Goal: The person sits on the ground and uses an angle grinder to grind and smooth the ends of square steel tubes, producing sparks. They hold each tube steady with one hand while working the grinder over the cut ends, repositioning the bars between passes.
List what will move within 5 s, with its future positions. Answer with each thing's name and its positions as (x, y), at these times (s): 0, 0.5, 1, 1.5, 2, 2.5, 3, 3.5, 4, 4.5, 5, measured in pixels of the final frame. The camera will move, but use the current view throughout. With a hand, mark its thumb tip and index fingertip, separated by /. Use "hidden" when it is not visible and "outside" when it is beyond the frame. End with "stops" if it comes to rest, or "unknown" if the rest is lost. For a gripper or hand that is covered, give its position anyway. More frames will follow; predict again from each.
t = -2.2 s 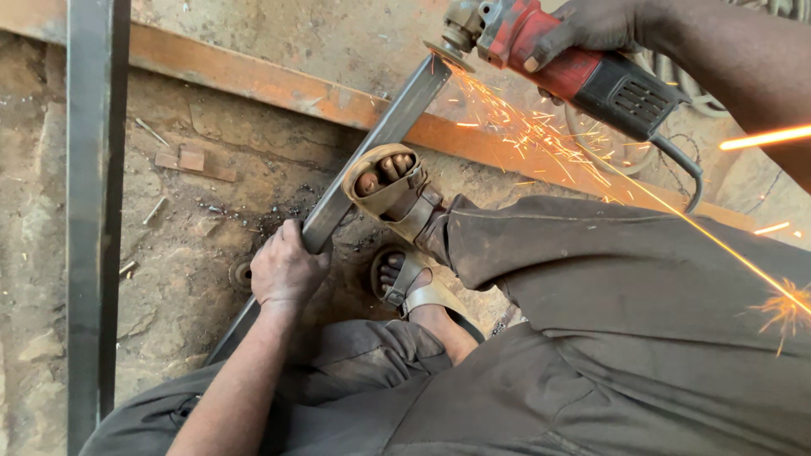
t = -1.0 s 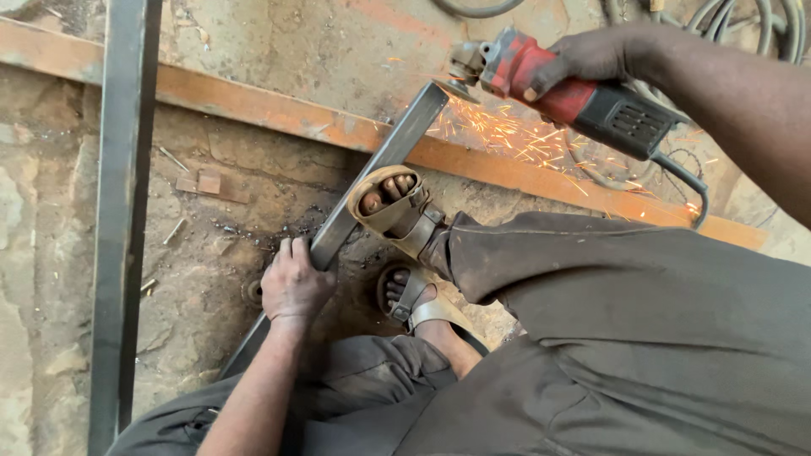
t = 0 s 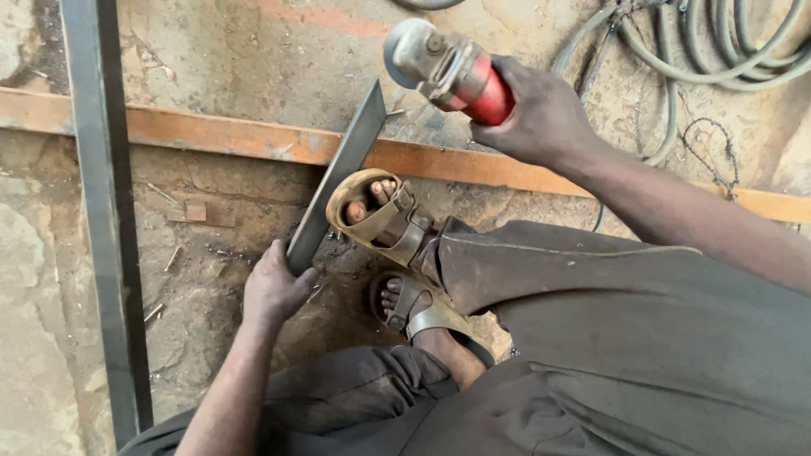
red and black angle grinder: (482, 95) (465, 112) (513, 102) (502, 120) (481, 115) (476, 113) (465, 125) (466, 126) (460, 132) (459, 137) (455, 130)
short square steel tube: (312, 231) (307, 237) (329, 226) (339, 226) (349, 227) (350, 230) (329, 201) stops
left hand: (316, 268)/(289, 248) (310, 255)/(276, 248) (327, 277)/(308, 261) (342, 280)/(315, 268) (348, 287)/(311, 274) (350, 296)/(309, 266) (474, 147)/(451, 157) (478, 115)/(490, 127) (471, 127)/(485, 133) (466, 132)/(479, 133) (459, 124)/(477, 126)
right hand: (477, 130)/(489, 67) (470, 148)/(463, 78) (498, 127)/(519, 93) (484, 142)/(502, 107) (468, 144)/(487, 99) (460, 143)/(480, 101) (456, 155)/(468, 83) (474, 166)/(478, 95) (466, 174)/(482, 112) (459, 180)/(473, 103) (456, 172)/(474, 106)

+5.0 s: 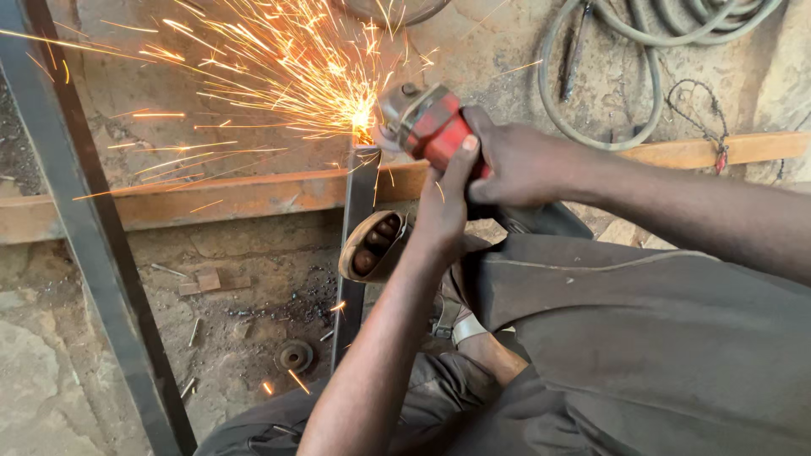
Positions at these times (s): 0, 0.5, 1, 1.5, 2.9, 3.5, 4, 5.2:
left hand: (464, 141)/(477, 135) (465, 141)/(480, 136) (464, 146)/(475, 137) (461, 149)/(471, 139) (465, 153)/(474, 139) (461, 150)/(475, 138) (460, 153)/(470, 140) (454, 159)/(461, 136)

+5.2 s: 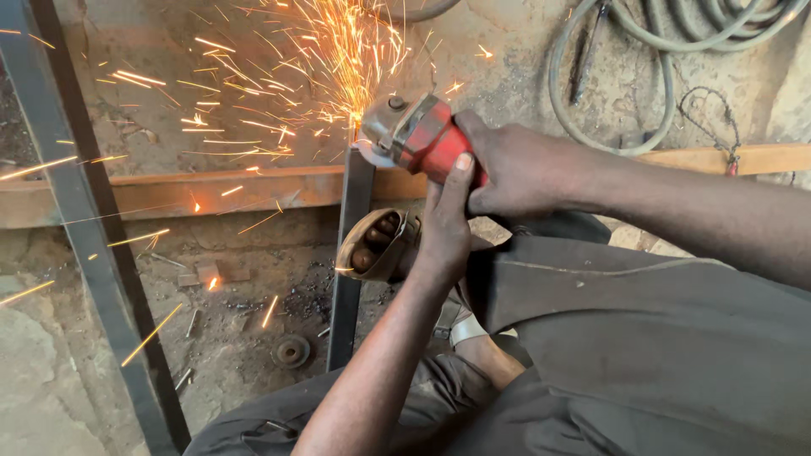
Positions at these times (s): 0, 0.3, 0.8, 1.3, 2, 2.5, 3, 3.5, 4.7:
red and black angle grinder: (454, 155) (454, 153) (459, 144) (455, 156) (454, 146) (451, 153) (477, 135) (465, 126) (458, 132)
left hand: (460, 160)/(468, 137) (460, 156)/(473, 139) (461, 152)/(481, 138) (461, 161)/(468, 139) (458, 152)/(471, 135) (460, 156)/(467, 133) (486, 133)/(500, 127) (475, 107)/(480, 109) (461, 118)/(476, 119)
right hand: (471, 202)/(469, 122) (471, 200)/(474, 118) (474, 197)/(481, 120) (471, 201)/(469, 120) (469, 193)/(478, 121) (470, 199)/(467, 118) (493, 172)/(485, 109) (485, 158)/(468, 95) (470, 167)/(470, 96)

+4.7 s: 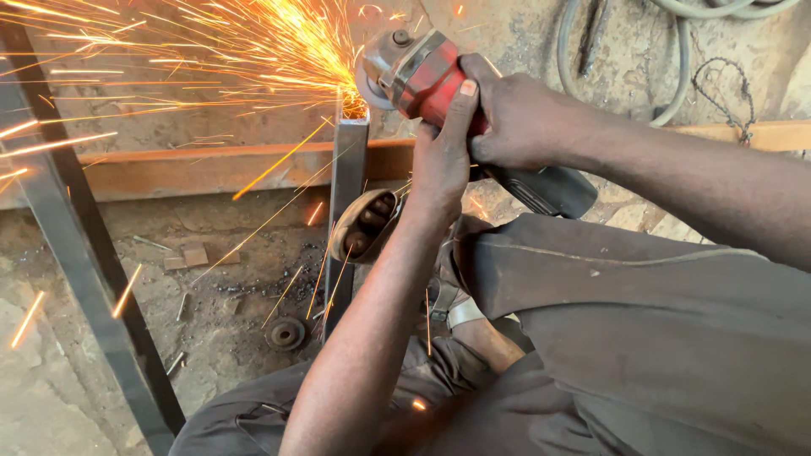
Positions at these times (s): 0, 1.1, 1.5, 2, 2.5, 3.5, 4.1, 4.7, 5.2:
red and black angle grinder: (459, 105) (460, 117) (514, 103) (495, 111) (493, 100) (469, 75) (494, 105) (486, 98) (496, 106)
left hand: (463, 90)/(478, 91) (463, 104)/(476, 98) (571, 177)/(513, 164) (583, 187)/(534, 37) (541, 122)/(496, 40) (525, 133)/(456, 21) (552, 177)/(490, 49) (512, 120)/(481, 37) (518, 128)/(490, 45)
right hand: (471, 144)/(472, 65) (479, 152)/(470, 82) (515, 128)/(512, 79) (501, 130)/(475, 110) (499, 110)/(490, 95) (480, 88)/(467, 64) (476, 107)/(458, 106) (482, 104)/(473, 87) (488, 106)/(481, 94)

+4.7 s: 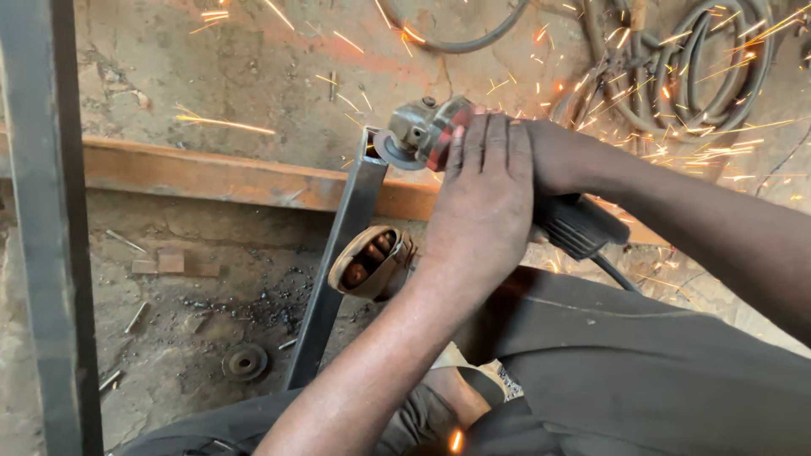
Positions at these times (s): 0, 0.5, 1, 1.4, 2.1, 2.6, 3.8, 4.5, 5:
red and black angle grinder: (497, 162) (502, 171) (496, 167) (504, 188) (473, 161) (464, 157) (454, 156) stops
left hand: (521, 185)/(511, 112) (525, 193)/(516, 120) (539, 218)/(510, 118) (516, 230)/(475, 208) (478, 141)/(479, 149) (471, 140)/(466, 141) (460, 143)/(461, 141) stops
right hand: (488, 166)/(480, 150) (492, 169)/(483, 158) (483, 158)/(467, 140) (486, 192)/(493, 171) (468, 178)/(471, 142) (467, 179)/(465, 136) (460, 180)/(466, 129) (460, 182)/(465, 134) (457, 187)/(463, 136)

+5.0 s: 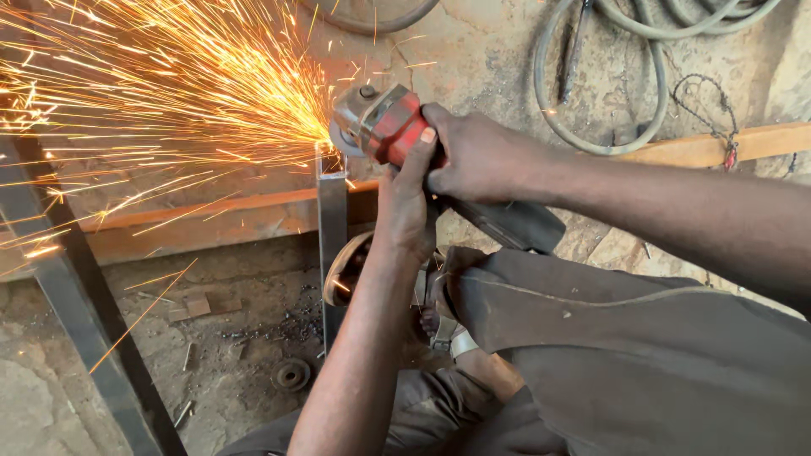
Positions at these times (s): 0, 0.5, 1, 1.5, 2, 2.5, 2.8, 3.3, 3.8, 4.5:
red and black angle grinder: (422, 148) (420, 148) (419, 155) (420, 149) (417, 166) (413, 160) (417, 160) (423, 167) (419, 174) (422, 167)
left hand: (423, 134)/(433, 126) (421, 137)/(431, 128) (419, 148)/(429, 139) (421, 147)/(427, 139) (422, 158)/(428, 143) (415, 165)/(425, 151) (419, 160)/(430, 144) (423, 161)/(435, 144) (420, 169)/(428, 152) (427, 167)/(439, 150)
right hand: (432, 175)/(430, 118) (435, 177)/(436, 118) (437, 186)/(433, 126) (433, 180)/(435, 131) (436, 198)/(436, 139) (437, 197)/(439, 137) (435, 197)/(438, 137) (439, 200)/(441, 136) (439, 208)/(440, 143) (444, 204)/(448, 137)

